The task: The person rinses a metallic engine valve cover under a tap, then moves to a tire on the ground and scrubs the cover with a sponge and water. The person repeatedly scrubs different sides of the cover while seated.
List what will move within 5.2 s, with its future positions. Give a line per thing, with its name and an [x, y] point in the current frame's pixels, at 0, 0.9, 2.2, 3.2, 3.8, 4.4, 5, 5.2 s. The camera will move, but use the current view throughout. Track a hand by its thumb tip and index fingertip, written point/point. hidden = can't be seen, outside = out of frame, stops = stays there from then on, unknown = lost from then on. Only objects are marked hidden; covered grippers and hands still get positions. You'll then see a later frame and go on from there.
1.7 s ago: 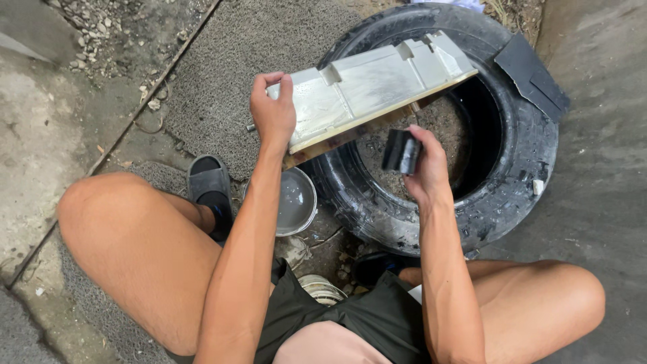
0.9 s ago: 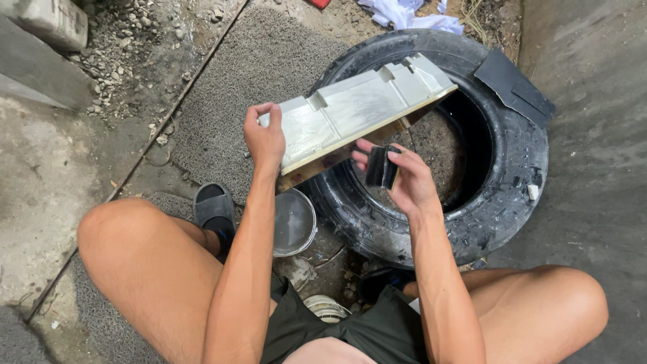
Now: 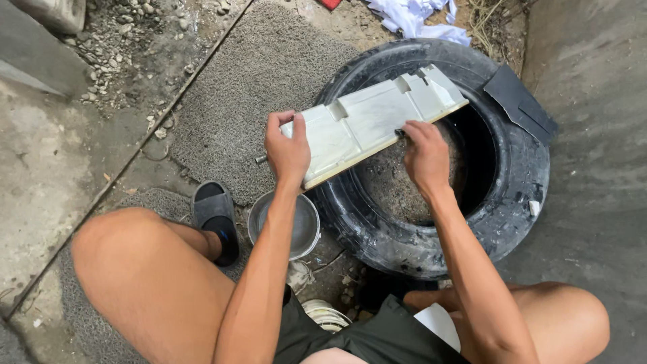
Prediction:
silver metal engine valve cover: [371, 121] [372, 122] [376, 124] [377, 124] [381, 128] stops
small folded black sandpaper piece: [402, 132] [390, 136] [382, 147] [384, 143] [430, 132] [381, 150] [419, 135] [368, 156]
left hand: [299, 115]/[292, 115] [299, 118]/[293, 118] [301, 122]/[298, 121] [298, 120]/[295, 122] [307, 118]/[303, 119] stops
right hand: [412, 141]/[405, 127] [395, 145]/[391, 137] [383, 153]/[376, 155] [395, 154]/[389, 154] [426, 137]/[422, 134] [391, 162]/[385, 159] [409, 151]/[401, 144] [387, 166]/[378, 159]

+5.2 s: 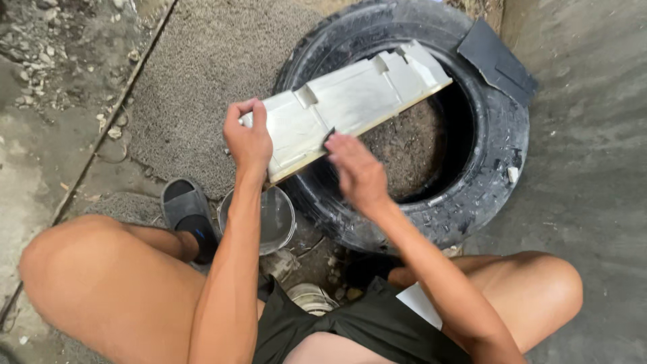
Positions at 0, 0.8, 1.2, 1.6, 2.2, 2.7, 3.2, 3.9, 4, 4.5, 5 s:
silver metal engine valve cover: [344, 105] [344, 102] [342, 97] [352, 84] [336, 72] [345, 71] [344, 60] [347, 62] [347, 64] [351, 63] [352, 60]
small folded black sandpaper piece: [331, 140] [412, 106] [399, 89] [409, 72] [398, 66] [426, 94] [428, 67] [368, 64] [376, 55] [418, 9] hidden
left hand: [261, 101]/[259, 104] [256, 102]/[254, 104] [254, 106]/[249, 100] [258, 120]/[257, 117] [259, 115]/[247, 109] [273, 94]/[242, 101] [286, 89]/[255, 102] [298, 87]/[264, 102] [298, 89]/[264, 104] [317, 94]/[277, 80] [323, 87]/[283, 78]
right hand: [352, 148]/[342, 142] [416, 101]/[407, 103] [406, 81]/[395, 86] [417, 68]/[408, 73] [417, 61]/[402, 62] [437, 88]/[430, 85] [422, 76]/[422, 68] [387, 61]/[375, 55] [385, 57]/[377, 53] [416, 25]/[416, 11] [372, 75]/[371, 66]

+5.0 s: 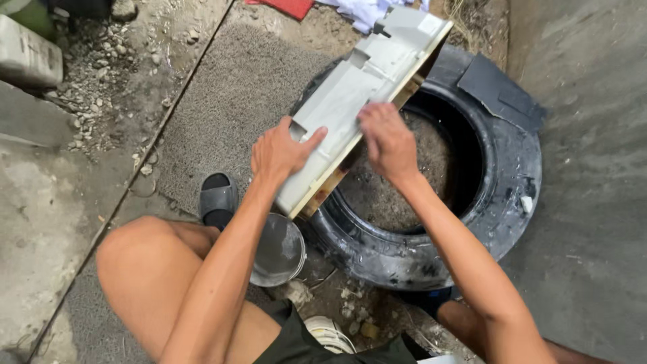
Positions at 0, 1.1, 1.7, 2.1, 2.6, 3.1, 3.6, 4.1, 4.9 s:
silver metal engine valve cover: [354, 106] [364, 94] [363, 90] [369, 89] [370, 90] [362, 97] [361, 97] [359, 105] [355, 102]
small folded black sandpaper piece: hidden [321, 162] [291, 201] [295, 187] [292, 179] [324, 160] [326, 159] [384, 105] [374, 132]
left hand: [327, 132]/[292, 124] [333, 127]/[297, 112] [339, 125]/[307, 117] [347, 122]/[320, 131] [349, 121]/[321, 137] [342, 122]/[314, 131] [340, 123]/[312, 132] [337, 125]/[305, 133] [350, 114]/[307, 104]
right hand: [372, 120]/[370, 112] [318, 183]/[314, 175] [305, 216]/[300, 213] [300, 206]/[289, 193] [291, 207]/[284, 189] [334, 178]/[323, 168] [341, 166]/[326, 159] [383, 132]/[371, 121] [374, 117]/[388, 122]

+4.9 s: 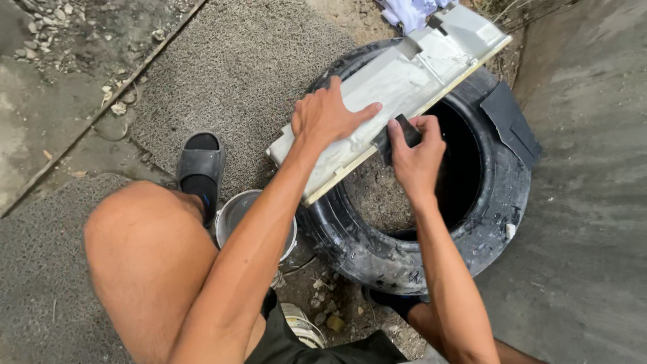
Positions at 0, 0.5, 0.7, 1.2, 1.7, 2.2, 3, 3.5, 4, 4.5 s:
silver metal engine valve cover: [386, 99] [386, 98] [383, 99] [386, 95] [385, 101] [383, 97] [380, 100] [388, 137] [376, 166] [381, 171]
small folded black sandpaper piece: [398, 135] [413, 128] [427, 119] [400, 139] [365, 158] [373, 142] [356, 144] [397, 184] [396, 205] [396, 214]
left hand: [380, 111]/[333, 87] [395, 105]/[345, 77] [393, 106]/[343, 79] [389, 107]/[341, 84] [384, 104]/[339, 84] [379, 98]/[335, 77] [343, 99]/[305, 100] [361, 155]/[321, 161] [349, 188]/[323, 195] [372, 211]/[337, 204]
right hand: [403, 120]/[414, 128] [417, 109]/[427, 123] [425, 105]/[434, 120] [402, 118]/[409, 130] [367, 141]/[374, 151] [376, 122]/[382, 125] [363, 129]/[366, 139] [394, 176]/[396, 182] [392, 199]/[395, 198] [391, 203]/[391, 205]

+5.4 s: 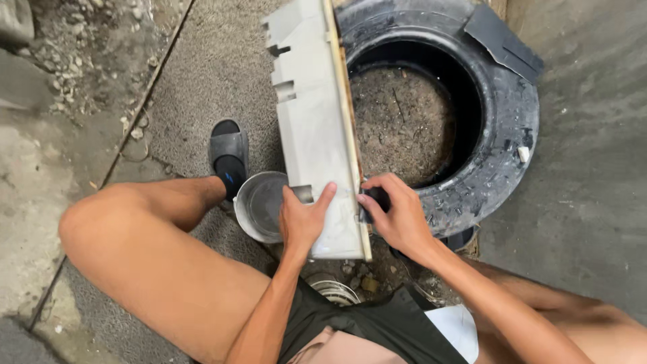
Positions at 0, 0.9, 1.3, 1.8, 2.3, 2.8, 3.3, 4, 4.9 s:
silver metal engine valve cover: [318, 121] [329, 122] [339, 126] [343, 123] [337, 125] [344, 127] [348, 124] stops
small folded black sandpaper piece: [372, 203] [368, 166] [367, 48] [377, 78] [378, 114] [384, 124] [391, 133] [401, 156] [391, 147]
left hand: [336, 187]/[295, 188] [348, 153]/[287, 142] [345, 149]/[297, 132] [349, 146]/[305, 130] [345, 146]/[292, 116] [350, 145]/[308, 109] [353, 144]/[315, 108] stops
right hand: [363, 195]/[371, 180] [353, 152]/[366, 142] [352, 46]/[374, 27] [360, 69]/[378, 71] [366, 106]/[370, 100] [372, 111]/[380, 112] [380, 124]/[388, 127] [390, 152]/[408, 133] [392, 167]/[380, 141]

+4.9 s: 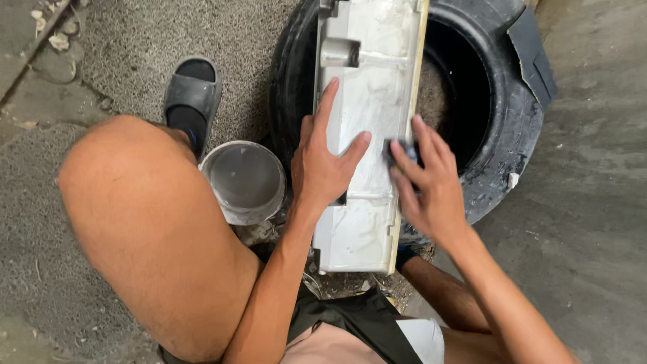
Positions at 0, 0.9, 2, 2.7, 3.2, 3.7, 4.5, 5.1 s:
silver metal engine valve cover: [368, 113] [365, 120] [362, 122] [362, 121] [360, 122] [363, 123] [363, 125] [368, 126]
small folded black sandpaper piece: [401, 153] [385, 200] [401, 203] [356, 203] [363, 206] [425, 200] [360, 204] [384, 202]
right hand: [395, 174]/[392, 144] [379, 222]/[372, 191] [398, 227]/[379, 196] [365, 224]/[345, 196] [370, 225]/[355, 196] [434, 209]/[420, 185] [373, 216]/[366, 201] [389, 212]/[383, 195]

